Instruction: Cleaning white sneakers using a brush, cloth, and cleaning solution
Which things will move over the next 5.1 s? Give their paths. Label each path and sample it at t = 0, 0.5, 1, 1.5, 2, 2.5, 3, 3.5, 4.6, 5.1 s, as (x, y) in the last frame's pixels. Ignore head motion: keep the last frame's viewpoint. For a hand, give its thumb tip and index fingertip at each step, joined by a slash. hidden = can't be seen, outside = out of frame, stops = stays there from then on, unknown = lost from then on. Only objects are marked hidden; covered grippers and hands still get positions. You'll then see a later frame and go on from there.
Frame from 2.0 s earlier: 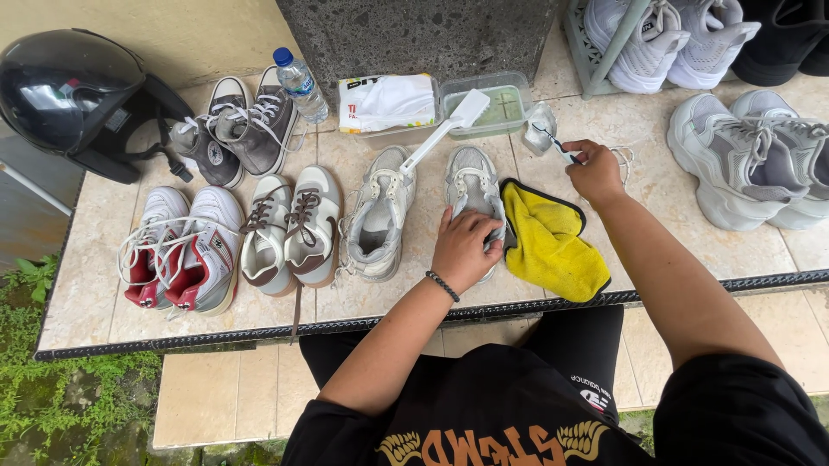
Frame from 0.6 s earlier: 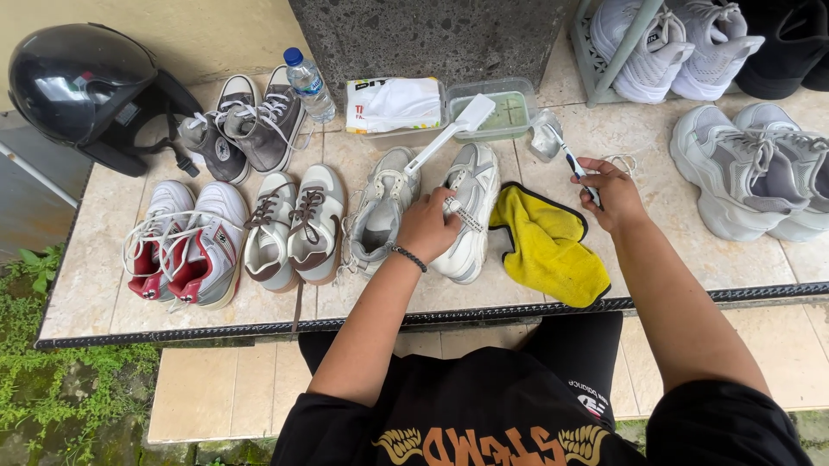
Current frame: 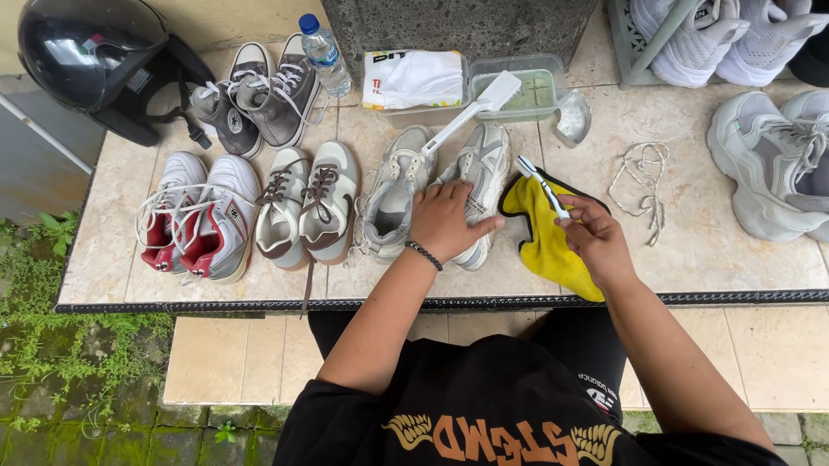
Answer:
white and blue toothbrush: (547, 192) (524, 187) (510, 165) (511, 156) (509, 156) (509, 163) (508, 179) (518, 194) (511, 208) (514, 194)
left hand: (501, 218)/(469, 188) (501, 233)/(473, 170) (480, 209)/(471, 175) (484, 212)/(476, 178) stops
right hand: (565, 223)/(562, 198) (538, 222)/(534, 192) (528, 187)/(519, 167) (526, 178)/(519, 157) (524, 178)/(516, 158) (522, 188)/(515, 165) (522, 208)/(514, 184) (528, 224)/(523, 198) (523, 244)/(520, 218) (526, 226)/(521, 200)

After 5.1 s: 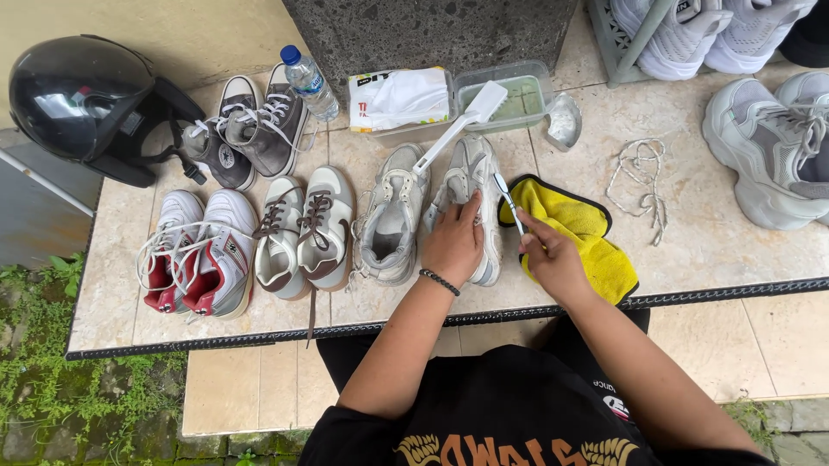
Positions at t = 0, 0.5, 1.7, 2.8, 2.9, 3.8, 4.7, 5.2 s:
white and blue toothbrush: (512, 206) (516, 164) (523, 189) (512, 176) (519, 189) (493, 145) (538, 181) (504, 173)
right hand: (527, 237)/(519, 211) (526, 184)/(520, 162) (544, 219)/(532, 199) (537, 202)/(522, 184) (545, 216)/(530, 196) (513, 159)/(499, 145) (559, 209)/(548, 188) (523, 198)/(512, 180)

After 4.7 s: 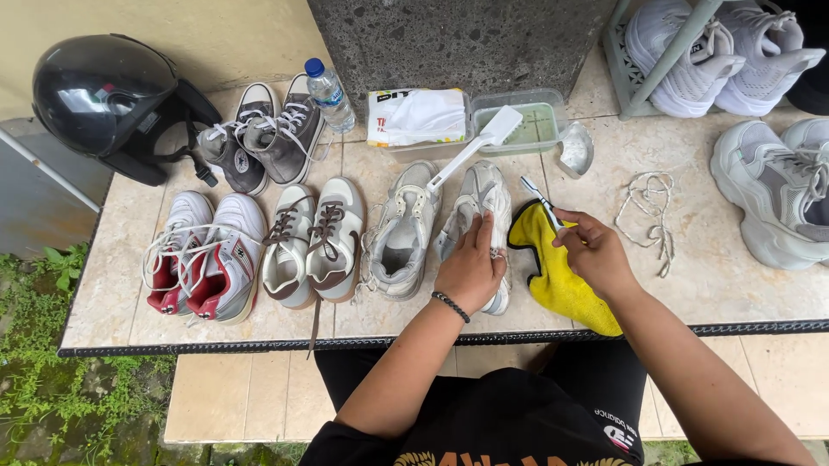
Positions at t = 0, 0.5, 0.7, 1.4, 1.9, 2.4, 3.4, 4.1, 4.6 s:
white and blue toothbrush: (547, 207) (514, 197) (522, 228) (513, 198) (525, 221) (528, 230) (519, 195) (525, 215) (517, 193)
right hand: (565, 236)/(556, 215) (531, 223)/(521, 204) (538, 262)/(531, 241) (529, 224)/(522, 206) (539, 252)/(532, 230) (544, 265)/(537, 244) (535, 221)/(525, 204) (545, 244)/(534, 223) (535, 219)/(524, 202)

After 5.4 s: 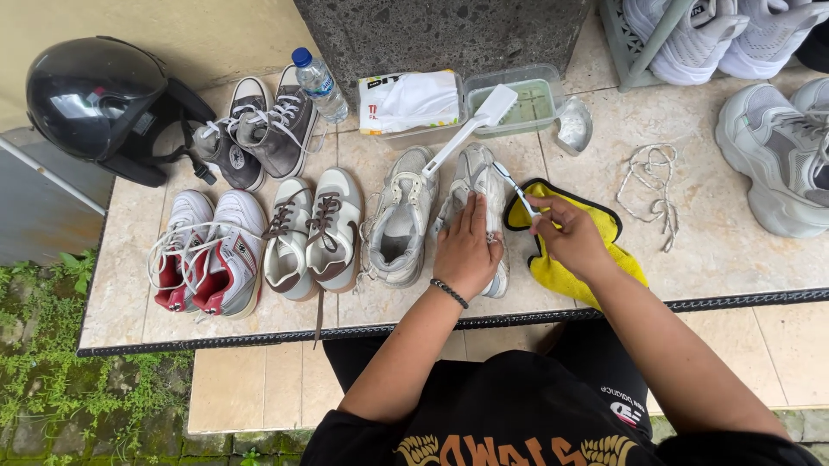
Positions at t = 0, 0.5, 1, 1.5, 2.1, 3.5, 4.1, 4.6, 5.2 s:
white and blue toothbrush: (521, 194) (516, 233) (512, 223) (514, 216) (511, 219) (515, 231) (510, 209) (510, 205) (503, 191)
left hand: (495, 240)/(480, 197) (495, 238)/(483, 199) (489, 243)/(477, 204) (492, 240)/(482, 216) (484, 238)/(483, 224) (477, 241)/(477, 233) stops
right hand: (538, 220)/(529, 201) (532, 271)/(525, 248) (528, 257)/(519, 223) (531, 251)/(521, 219) (531, 250)/(522, 223) (532, 262)/(524, 233) (525, 240)/(517, 213) (527, 234)/(517, 207) (519, 216)/(509, 189)

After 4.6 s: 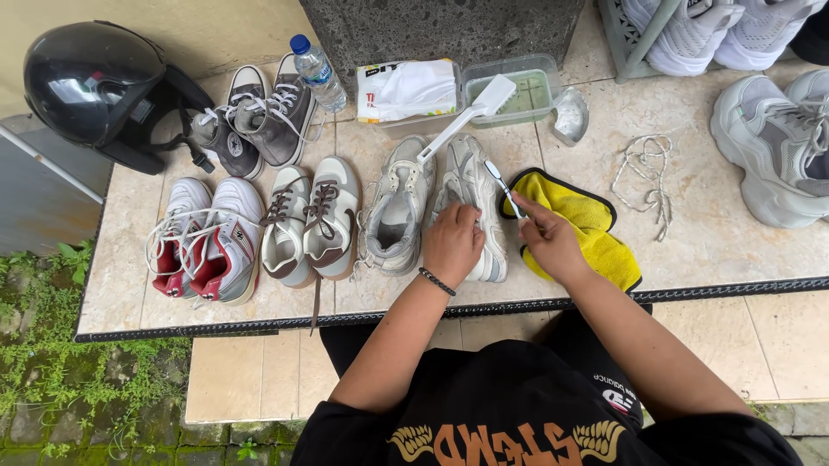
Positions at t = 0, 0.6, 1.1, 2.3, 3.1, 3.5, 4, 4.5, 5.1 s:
white and blue toothbrush: (506, 192) (500, 178) (500, 183) (504, 170) (578, 134) (573, 137) (570, 170) (513, 205) (513, 189)
right hand: (523, 221)/(513, 194) (515, 203)/(505, 176) (518, 210)/(506, 185) (522, 196)/(513, 173) (582, 159)/(585, 133) (580, 157)/(578, 137) (575, 180)/(571, 154) (527, 238)/(520, 208) (524, 219)/(518, 192)

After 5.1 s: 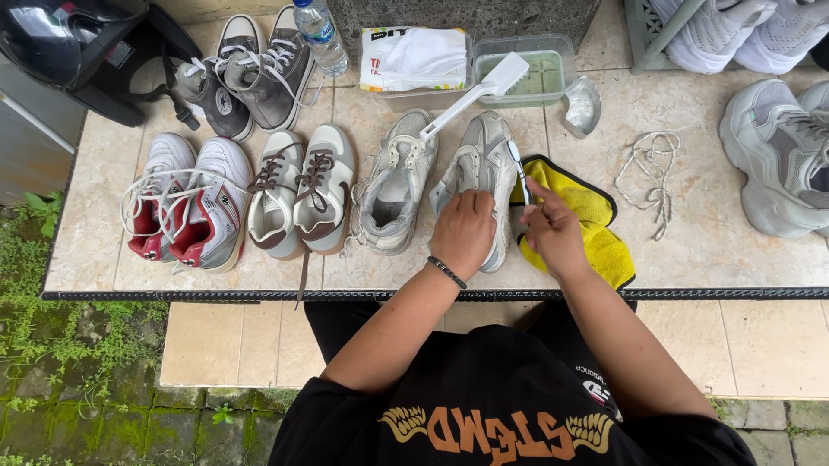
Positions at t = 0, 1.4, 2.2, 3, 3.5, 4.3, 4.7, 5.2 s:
white and blue toothbrush: (522, 175) (524, 194) (520, 208) (524, 155) (523, 182) (520, 182) (524, 178) (521, 200)
right hand: (531, 208)/(528, 179) (535, 229)/(530, 200) (535, 241)/(530, 214) (535, 184)/(530, 158) (533, 213)/(529, 186) (528, 215)/(525, 185) (531, 210)/(530, 182) (526, 229)/(526, 199)

